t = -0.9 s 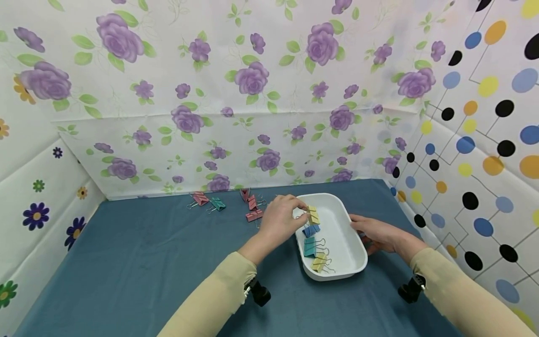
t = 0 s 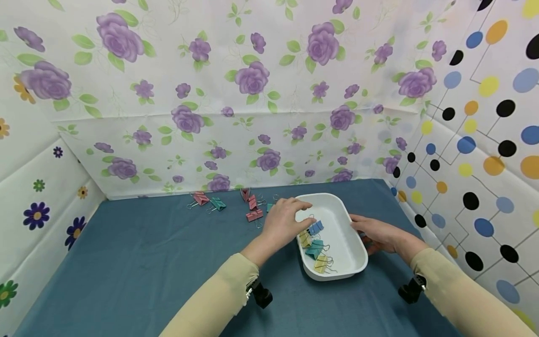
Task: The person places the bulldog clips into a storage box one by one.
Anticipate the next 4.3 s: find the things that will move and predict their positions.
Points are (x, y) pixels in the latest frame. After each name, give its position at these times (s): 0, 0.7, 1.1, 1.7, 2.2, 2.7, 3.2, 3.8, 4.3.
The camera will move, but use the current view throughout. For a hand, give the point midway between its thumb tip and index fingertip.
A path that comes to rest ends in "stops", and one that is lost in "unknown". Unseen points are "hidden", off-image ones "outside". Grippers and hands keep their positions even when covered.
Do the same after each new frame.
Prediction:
left hand: (310, 212) (307, 210) (302, 208) (292, 206) (276, 201) (252, 199) (235, 198) (224, 199) (215, 198)

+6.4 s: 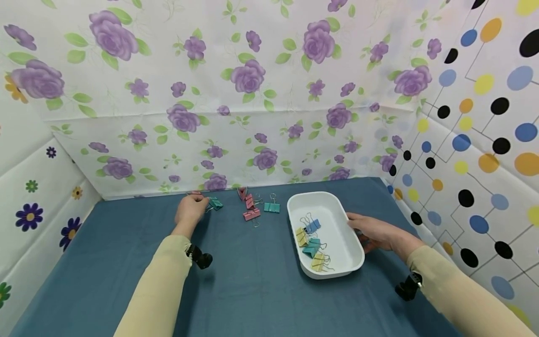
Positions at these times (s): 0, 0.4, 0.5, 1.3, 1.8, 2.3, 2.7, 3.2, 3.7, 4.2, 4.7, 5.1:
teal bulldog clip: (216, 202) (216, 202) (217, 202) (217, 205) (215, 204) (214, 203) (213, 201) (216, 200) (218, 199) (222, 197) (229, 195) (237, 196)
left hand: (206, 199) (206, 200) (206, 202) (202, 204) (202, 199) (201, 196) (201, 195) (203, 193) (204, 193) (208, 191) (215, 187) (222, 187)

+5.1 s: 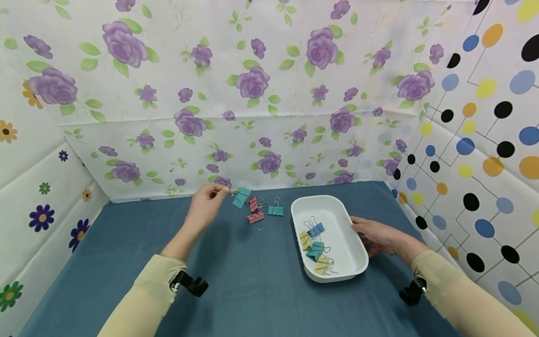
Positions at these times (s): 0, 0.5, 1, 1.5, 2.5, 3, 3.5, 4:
teal bulldog clip: (242, 197) (254, 194) (271, 198) (284, 202) (300, 207) (307, 209) (312, 210) (316, 212)
left hand: (227, 190) (239, 186) (256, 189) (269, 193) (286, 196) (292, 197) (297, 197) (302, 200)

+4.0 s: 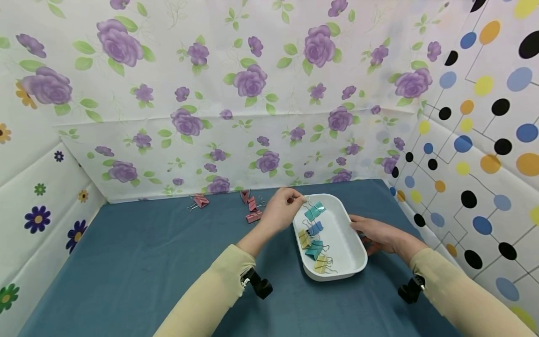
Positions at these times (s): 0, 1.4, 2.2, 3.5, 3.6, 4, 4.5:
teal bulldog clip: (314, 211) (329, 242) stops
left hand: (301, 199) (312, 204) (308, 201) (267, 192) (262, 193) (242, 192) (221, 190)

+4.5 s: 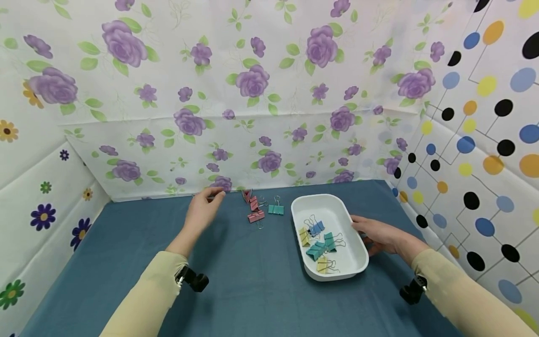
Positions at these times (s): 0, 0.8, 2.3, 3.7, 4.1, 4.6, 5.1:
pink bulldog clip: (203, 200) (203, 200) (203, 200) hidden hidden hidden (208, 219)
left hand: (223, 190) (201, 187) (196, 209) unknown

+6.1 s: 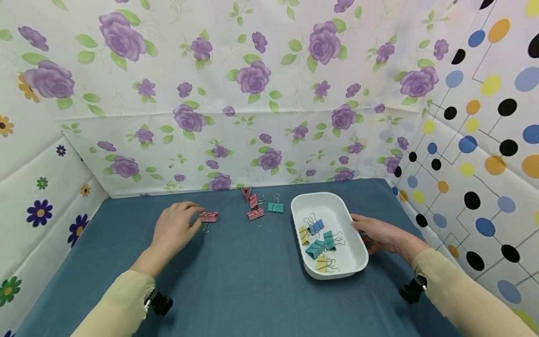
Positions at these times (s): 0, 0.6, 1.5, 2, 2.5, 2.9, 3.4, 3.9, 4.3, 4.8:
pink bulldog clip: (209, 217) (209, 217) (208, 217) (207, 220) (207, 219) (208, 218) (213, 214) (222, 211) (231, 210) (245, 211)
left hand: (202, 215) (201, 215) (201, 215) (200, 214) (200, 212) (202, 210) (206, 207) (214, 205) (223, 204) (237, 204)

